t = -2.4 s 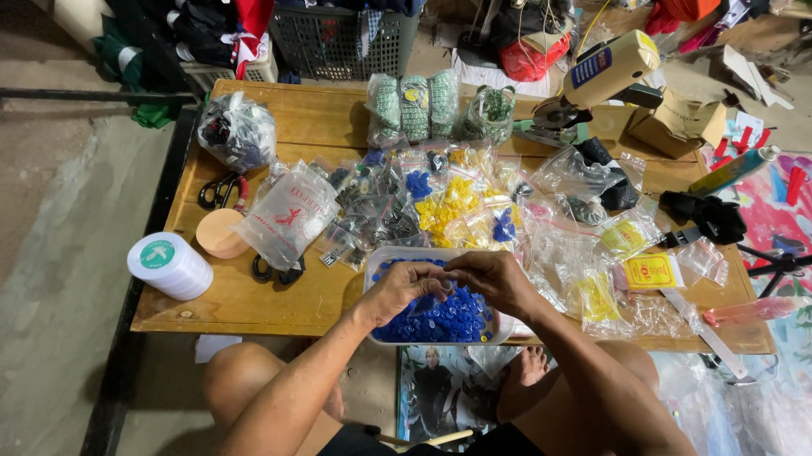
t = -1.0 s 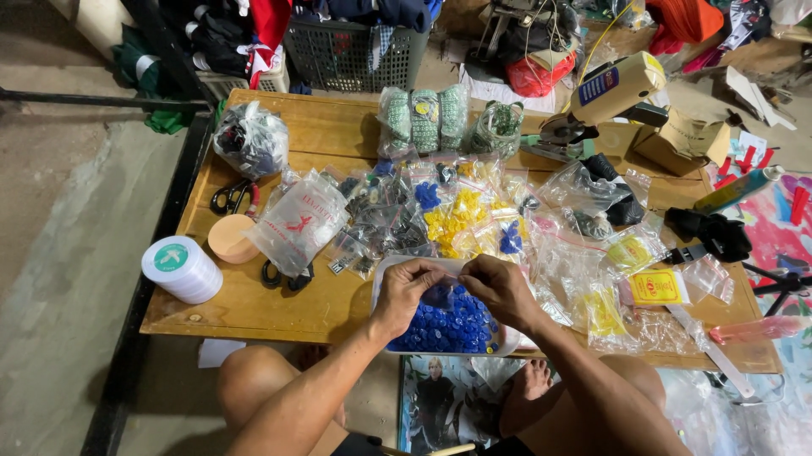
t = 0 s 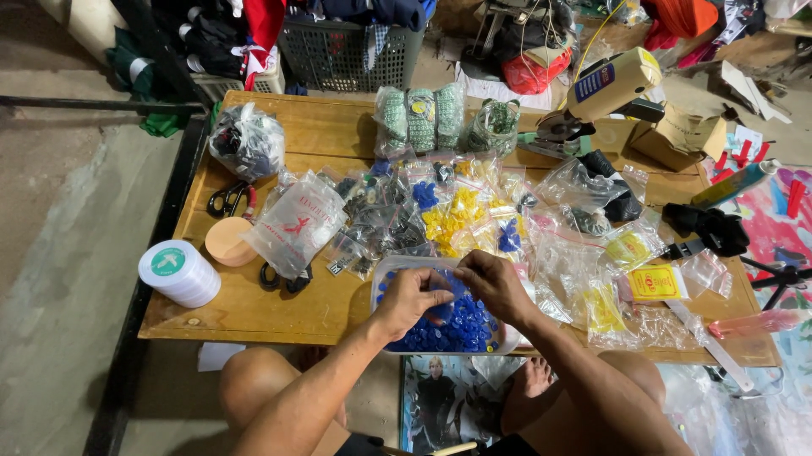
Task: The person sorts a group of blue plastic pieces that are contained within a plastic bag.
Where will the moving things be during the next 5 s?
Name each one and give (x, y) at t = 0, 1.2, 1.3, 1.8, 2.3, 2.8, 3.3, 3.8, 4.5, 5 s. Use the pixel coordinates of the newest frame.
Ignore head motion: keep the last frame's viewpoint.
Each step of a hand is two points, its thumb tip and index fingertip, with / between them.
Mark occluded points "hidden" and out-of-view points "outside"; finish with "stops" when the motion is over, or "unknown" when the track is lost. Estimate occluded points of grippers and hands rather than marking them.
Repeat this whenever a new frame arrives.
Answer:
small clear zip bag of blue buttons: (443, 289) (451, 230) (450, 222) (441, 202) stops
small clear zip bag for blue buttons: hidden hidden hidden hidden hidden (523, 292) (472, 302) (441, 302) (437, 296) (442, 305)
left hand: (458, 295)/(452, 290) (419, 271)/(422, 268) (421, 275)/(426, 273) (430, 278)/(438, 280) (436, 282)/(443, 285) (438, 282)/(444, 285) (458, 291)/(471, 277) (433, 285)/(432, 296) (396, 311)/(395, 305) (441, 292)/(446, 290)
right hand: (457, 274)/(460, 280) (453, 238)/(456, 241) (455, 231)/(457, 230) (487, 245)/(486, 245) (511, 328)/(513, 297) (530, 290)/(528, 291) (473, 292)/(469, 304) (460, 291)/(455, 290) (454, 295)/(451, 292) (453, 297)/(453, 275)

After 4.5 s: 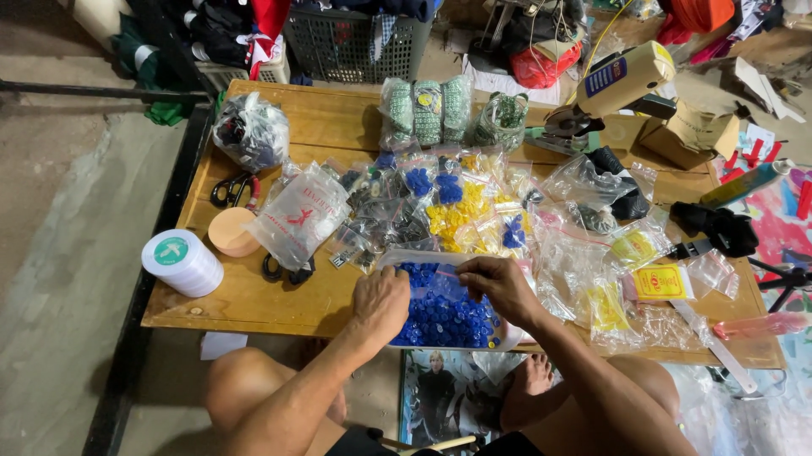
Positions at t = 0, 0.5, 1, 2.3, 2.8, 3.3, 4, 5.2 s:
small clear zip bag for blue buttons: (441, 281) (446, 290) (441, 291) (442, 297) (446, 289) (444, 286) (439, 288) (421, 275)
left hand: (399, 296)/(399, 290) (445, 277)/(451, 275) (454, 283)/(445, 281) (454, 288)/(437, 286) (460, 305)/(448, 288) (459, 301)/(444, 278) (457, 304)/(455, 278) (437, 281)/(432, 259)
right hand: (459, 280)/(455, 277) (457, 282)/(458, 261) (448, 286)/(445, 270) (450, 295)/(450, 292) (451, 292)/(449, 291) (450, 288)/(447, 287) (449, 286)/(439, 280) (448, 312)/(440, 304)

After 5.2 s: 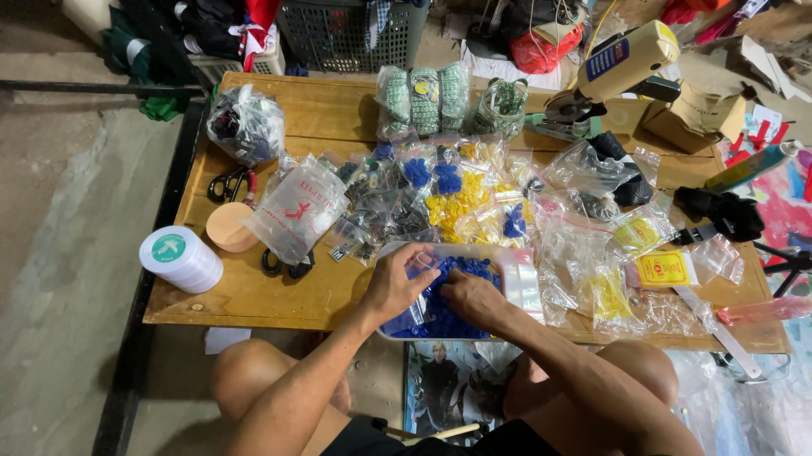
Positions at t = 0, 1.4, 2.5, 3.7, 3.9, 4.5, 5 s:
small clear zip bag for blue buttons: (421, 267) (432, 270) (442, 281) (424, 259) (422, 260) (443, 275) (446, 278)
left hand: (439, 273)/(433, 251) (445, 278)/(442, 256) (458, 295)/(457, 269) (439, 264)/(432, 240) (438, 265)/(433, 241) (459, 292)/(455, 265) (467, 296)/(459, 270)
right hand: (450, 303)/(442, 296) (466, 282)/(465, 276) (457, 282)/(452, 271) (440, 289)/(430, 273) (445, 291)/(439, 287) (459, 272)/(452, 263) (459, 270)/(445, 261)

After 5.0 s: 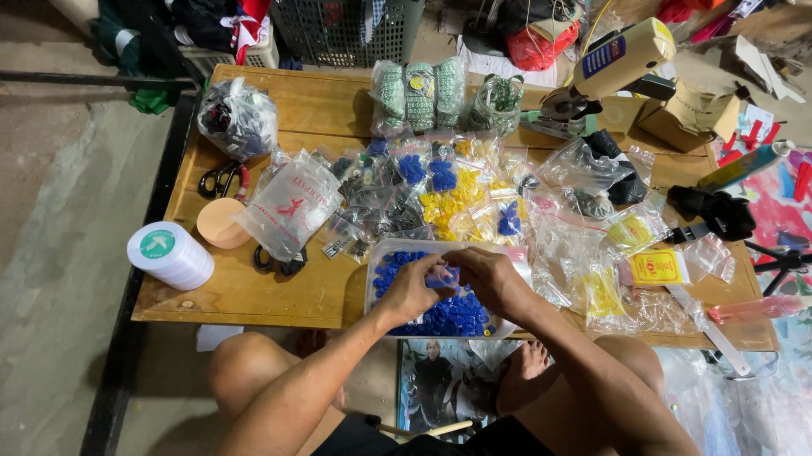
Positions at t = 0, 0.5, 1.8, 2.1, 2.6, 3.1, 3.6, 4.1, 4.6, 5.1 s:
left hand: (463, 295)/(455, 269) (445, 259)/(455, 266) (463, 285)/(467, 267) (463, 293)/(467, 280) (468, 294)/(465, 282) (465, 304)/(466, 276) (460, 302)/(455, 292) (446, 263)/(450, 264) (445, 264)/(448, 267) (451, 272)/(453, 274)
right hand: (455, 269)/(441, 260) (465, 261)/(460, 249) (453, 275)/(448, 273) (446, 282)/(439, 280) (449, 276)/(436, 271) (455, 276)/(455, 272) (464, 265)/(467, 248) (456, 270)/(455, 248) (450, 272)/(451, 252) (444, 277)/(442, 253)

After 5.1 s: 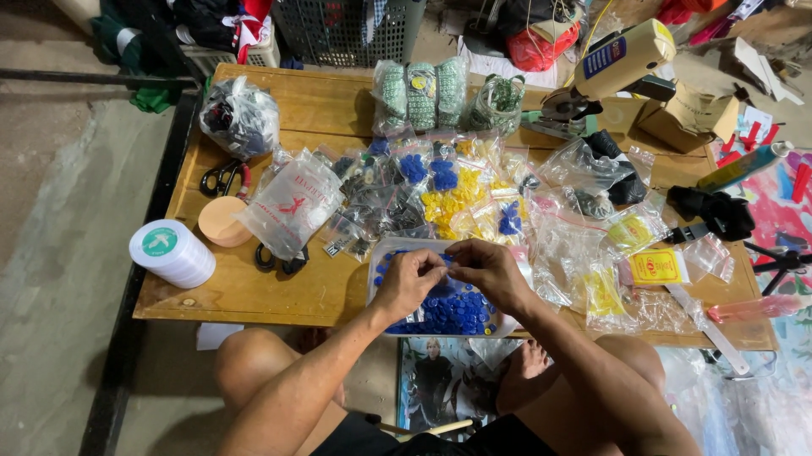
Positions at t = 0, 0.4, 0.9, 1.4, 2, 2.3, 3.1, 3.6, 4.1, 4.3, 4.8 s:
small clear zip bag for blue buttons: (445, 275) (444, 279) (440, 276) (440, 276) (439, 279) (426, 263) (440, 173) stops
small empty clear zip bag: (412, 315) (412, 315) (412, 315) (412, 315) (412, 315) (412, 315) (412, 315) (412, 315) (412, 315) (406, 312) (434, 278)
left hand: (450, 272)/(453, 274) (445, 269)/(445, 271) (441, 258)/(440, 264) (439, 255)/(438, 262) (441, 262)/(441, 269) (413, 237)/(415, 242) (407, 236)/(413, 234) (405, 237)/(413, 237) (426, 258)/(429, 261) (427, 257)/(430, 258) (431, 273)/(432, 275)
right hand: (444, 277)/(442, 253) (441, 278)/(444, 262) (448, 270)/(449, 267) (452, 266)/(455, 270) (445, 270)/(446, 272) (429, 286)/(433, 286) (470, 204)/(472, 192) (423, 331)/(408, 299) (426, 313)/(414, 292) (419, 300)/(417, 299) (443, 272)/(440, 266)

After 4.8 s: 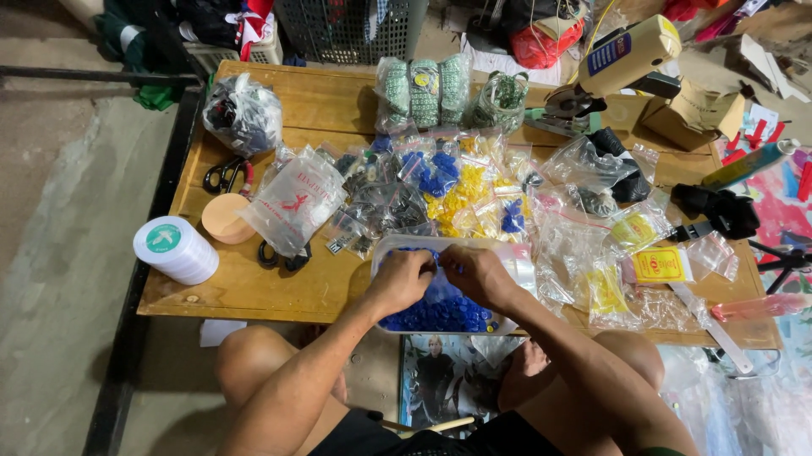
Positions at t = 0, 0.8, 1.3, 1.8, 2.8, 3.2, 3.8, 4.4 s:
left hand: (433, 271)/(433, 273) (441, 263)/(444, 259) (439, 263)/(436, 258) (445, 261)/(446, 256) (446, 264)/(442, 262) (445, 269)/(433, 265) (448, 266)/(435, 266) (443, 279)/(429, 276)
right hand: (445, 270)/(441, 264) (445, 265)/(444, 255) (447, 269)/(450, 260) (447, 265)/(452, 249) (447, 261)/(449, 257) (440, 266)/(441, 260) (449, 260)/(445, 263) (441, 278)/(433, 270)

